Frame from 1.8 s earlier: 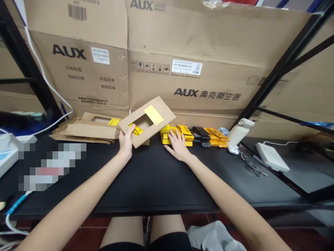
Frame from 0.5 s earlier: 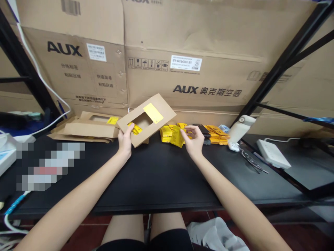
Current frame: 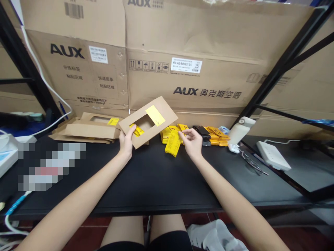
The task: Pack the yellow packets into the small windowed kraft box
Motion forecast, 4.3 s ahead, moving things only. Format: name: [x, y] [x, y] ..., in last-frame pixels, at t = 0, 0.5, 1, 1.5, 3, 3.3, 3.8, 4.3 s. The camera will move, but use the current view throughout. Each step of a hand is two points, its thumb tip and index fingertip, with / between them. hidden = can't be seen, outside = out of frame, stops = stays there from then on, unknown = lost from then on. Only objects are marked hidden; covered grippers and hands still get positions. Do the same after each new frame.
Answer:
small windowed kraft box: [148, 122] [149, 123] [149, 123] [150, 124] [154, 128] stops
bunch of yellow packets: [174, 142] [168, 139] [162, 146] [159, 153] [163, 146] [164, 147] [169, 143] [168, 144]
left hand: [135, 125]/[132, 123] [136, 126]/[133, 124] [136, 126]/[133, 124] [137, 126]/[134, 124] [141, 128]/[137, 126] stops
right hand: [179, 132]/[182, 134] [177, 133]/[179, 131] [171, 142]/[171, 133] [169, 152]/[167, 149] [168, 146]/[169, 151] [168, 145]/[171, 150] [172, 139]/[169, 137] [171, 139]/[169, 138]

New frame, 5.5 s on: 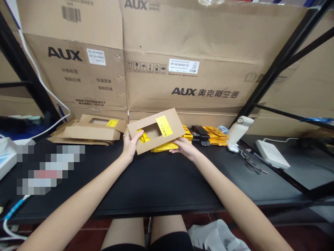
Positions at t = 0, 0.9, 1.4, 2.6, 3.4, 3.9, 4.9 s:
small windowed kraft box: [156, 131] [157, 132] [156, 132] [156, 132] [162, 137] stops
bunch of yellow packets: [165, 146] [165, 148] [165, 147] [187, 133] [186, 131] [186, 130] [176, 136]
left hand: [142, 131]/[139, 127] [144, 131]/[140, 127] [143, 131]/[139, 127] [144, 131]/[140, 128] [148, 134]/[146, 131] stops
right hand: [171, 140]/[168, 139] [169, 141]/[167, 139] [170, 141]/[168, 139] [189, 131]/[188, 130] [182, 131]/[182, 132] [182, 130]/[180, 130] [179, 136]/[179, 137]

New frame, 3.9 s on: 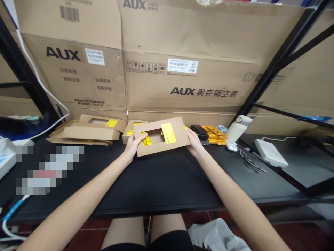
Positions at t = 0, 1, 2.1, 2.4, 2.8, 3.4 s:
bunch of yellow packets: [185, 130] [175, 136] stops
right hand: [181, 130]/[179, 130] [178, 136]/[178, 137] [176, 135]/[174, 135] stops

